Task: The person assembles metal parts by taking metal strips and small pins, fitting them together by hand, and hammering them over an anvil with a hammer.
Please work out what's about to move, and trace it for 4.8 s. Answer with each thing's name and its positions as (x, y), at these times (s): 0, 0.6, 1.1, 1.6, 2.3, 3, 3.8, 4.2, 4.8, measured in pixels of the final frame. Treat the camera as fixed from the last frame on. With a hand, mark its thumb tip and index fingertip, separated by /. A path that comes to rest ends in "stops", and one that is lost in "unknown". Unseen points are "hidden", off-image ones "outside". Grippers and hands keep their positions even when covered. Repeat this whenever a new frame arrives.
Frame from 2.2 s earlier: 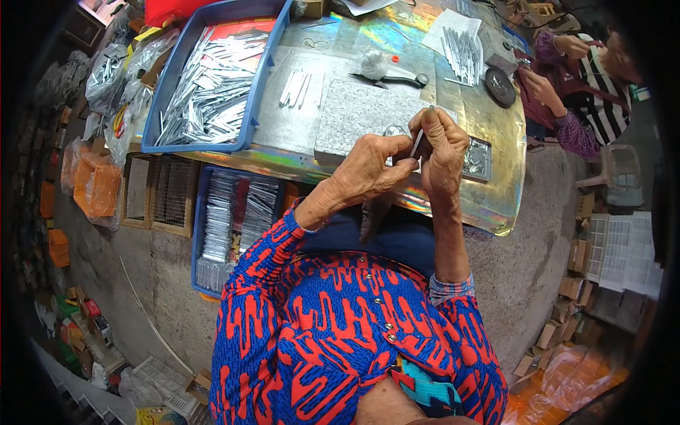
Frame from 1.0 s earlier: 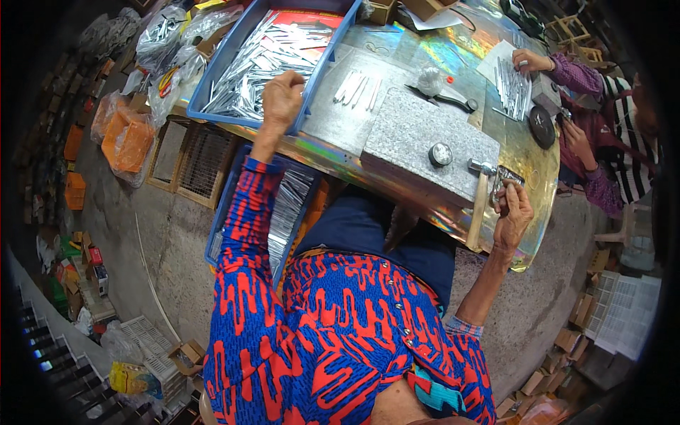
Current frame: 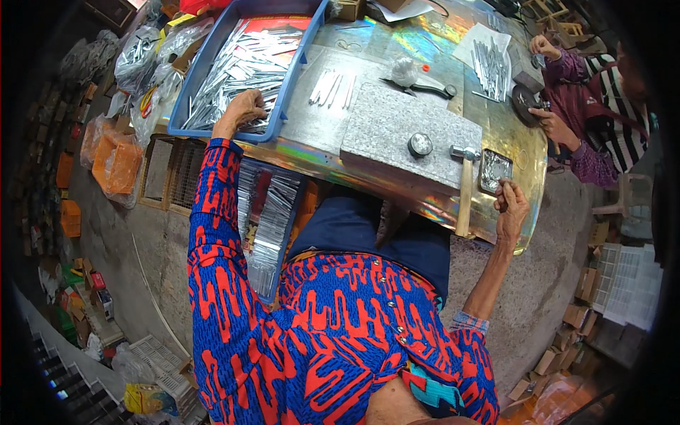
thin silver metal strip: hidden hidden hidden hidden hidden (295, 85) (429, 139) (434, 137) (444, 143)
left hand: (264, 115)/(259, 106) (280, 108)/(270, 103) (273, 106)/(267, 107) (270, 106)/(264, 102) (259, 97)/(255, 107) (280, 76)/(289, 67) (414, 126)/(420, 125) (420, 130)/(423, 127) (435, 166)/(434, 154)
right hand: (509, 184)/(503, 182) (507, 190)/(502, 188) (498, 183)/(495, 180) (496, 175)/(497, 174) (495, 174)/(500, 175) (496, 173)/(497, 177) (501, 166)/(502, 169) (503, 168)/(502, 165) (454, 153)/(449, 145)

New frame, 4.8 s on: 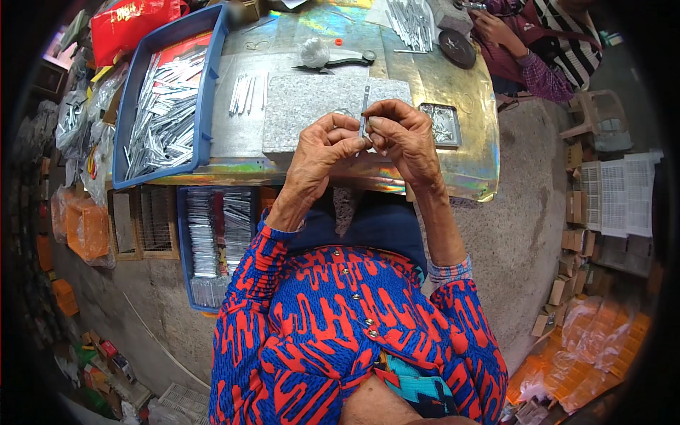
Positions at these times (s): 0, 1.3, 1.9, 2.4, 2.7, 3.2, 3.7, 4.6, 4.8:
thin silver metal strip: (364, 113) (327, 124) (323, 125) (323, 95) (326, 87) (331, 88) (334, 85) (352, 104) (353, 100)
left hand: (361, 139)/(359, 127) (342, 128)/(342, 127) (338, 127)/(338, 128) (336, 104)/(336, 105) (340, 97)/(339, 99) (343, 98)/(341, 99) (344, 100)/(343, 100) (347, 116)/(347, 111) (350, 114)/(351, 106)
right hand: (377, 120)/(369, 113) (368, 144)/(364, 133) (363, 140)/(363, 131) (355, 130)/(351, 112) (374, 128)/(371, 113) (380, 128)/(377, 117) (379, 129)/(377, 118) (368, 93)/(359, 90) (356, 89)/(349, 102)

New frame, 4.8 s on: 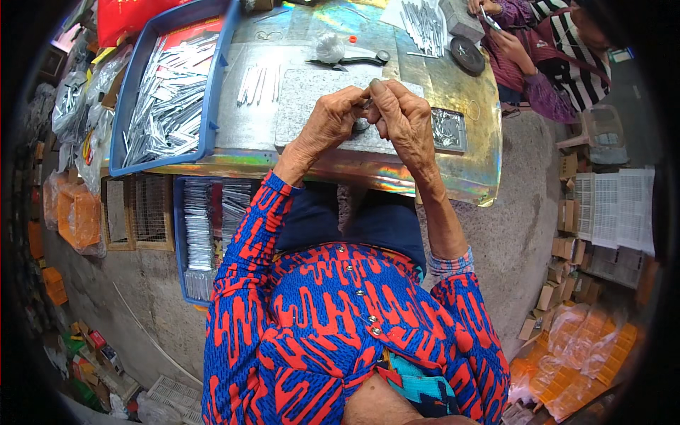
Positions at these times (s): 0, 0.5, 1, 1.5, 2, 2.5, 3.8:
ball-peen hammer with wooden handle: (417, 151) (417, 151) (417, 151) (417, 140) (417, 122) (415, 148) hidden
thin silver metal strip: (369, 99) (365, 111) (360, 119) (360, 120) (363, 113) (347, 97) (396, 130)
left hand: (362, 112)/(365, 104) (360, 111)/(359, 108) (361, 108)/(361, 108) (360, 110)/(362, 109) (357, 111)/(360, 111) (357, 98)/(355, 100) (385, 158)/(387, 161)
right hand: (376, 88)/(367, 101) (365, 122)/(372, 121) (403, 145)/(415, 141) (421, 156)/(416, 161) (419, 146)/(428, 147) (423, 155)/(413, 171) (417, 123)/(394, 121)

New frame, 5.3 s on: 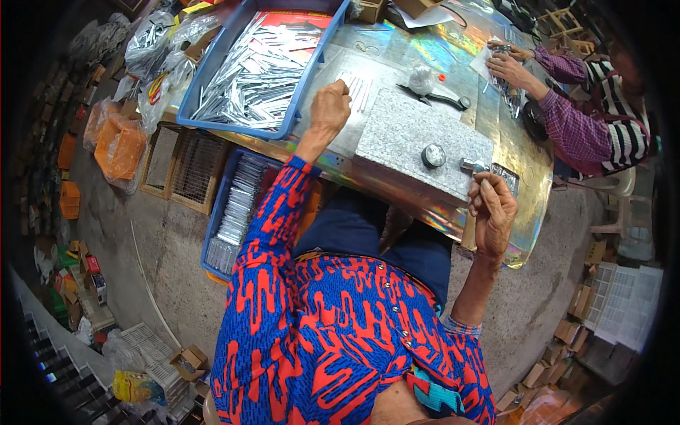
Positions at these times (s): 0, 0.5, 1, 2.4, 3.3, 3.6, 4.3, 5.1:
thin silver metal strip: hidden hidden hidden (343, 140) (432, 149) (434, 156) (430, 159) (422, 126)
small metal pin: hidden hidden hidden hidden (480, 182) (451, 178) (452, 181) (433, 151)
left hand: (343, 94)/(341, 93) (274, 97)/(276, 93) (270, 99)/(269, 96) (341, 144)/(347, 135) (434, 149)/(436, 150) (431, 151)/(436, 153) (433, 159)/(436, 159) (429, 133)/(429, 131)
right hand: (487, 183)/(479, 175) (490, 182)/(483, 176) (508, 180)/(502, 174) (504, 175)/(506, 175) (490, 179)/(486, 175) (465, 174)/(462, 172) (459, 176)/(463, 179) (437, 169)/(434, 157)

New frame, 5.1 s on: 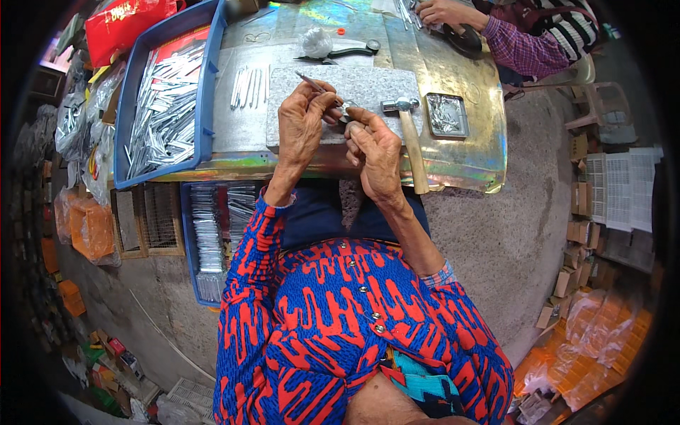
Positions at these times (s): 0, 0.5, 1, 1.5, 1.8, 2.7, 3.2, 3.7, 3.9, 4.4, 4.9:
ball-peen hammer with wooden handle: (411, 140) (411, 140) hidden hidden hidden (412, 135) (400, 112) (412, 127) (408, 134) hidden hidden
thin silver metal strip: (322, 89) (329, 77) (342, 82) (350, 90) (347, 107) (350, 114) (357, 110) (343, 100) (333, 89) (363, 107) (368, 135)
left hand: (332, 93)/(333, 91) (342, 88)/(344, 89) (350, 96)/(349, 97) (353, 101)/(355, 90) (349, 100)/(348, 101) (350, 102)/(355, 102) (351, 100)/(353, 101) (348, 97)/(349, 97) (342, 90)/(344, 91) (355, 115)/(355, 120) (365, 151)/(360, 156)
right hand: (355, 126)/(350, 114) (380, 129)/(376, 118) (383, 109)/(376, 101) (349, 77)/(348, 91) (351, 102)/(347, 104) (417, 147)/(413, 160) (413, 138)/(424, 133) (416, 136)/(412, 154) (411, 140)/(421, 155) (362, 114)/(355, 100) (384, 91)/(361, 107)

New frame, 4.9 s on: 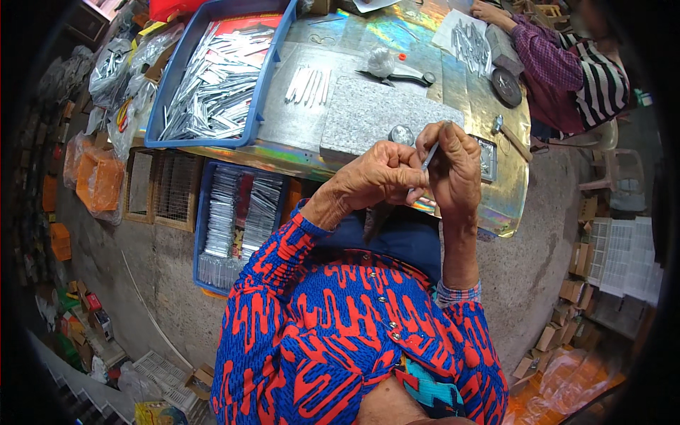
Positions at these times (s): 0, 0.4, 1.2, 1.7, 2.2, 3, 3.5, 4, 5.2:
thin silver metal strip: (427, 161) (324, 78) hidden hidden hidden hidden hidden hidden hidden
thin silver metal strip: hidden hidden hidden hidden hidden (251, 110) (372, 132) (402, 128) (395, 138)
left hand: (422, 175)/(414, 178) (326, 92)/(320, 94) (234, 105)/(238, 102) (229, 123)/(235, 114) (226, 116)/(225, 113) (230, 96)/(240, 92) (375, 133)/(376, 120) (404, 131)/(407, 125) (405, 141)/(400, 136)
right hand: (451, 128)/(426, 136) (441, 139)/(428, 134) (446, 153)/(438, 148) (452, 158)/(444, 152) (498, 162)/(493, 157) (486, 160)/(486, 157) (485, 159)/(488, 157) (472, 155)/(470, 147) (425, 166)/(426, 152)

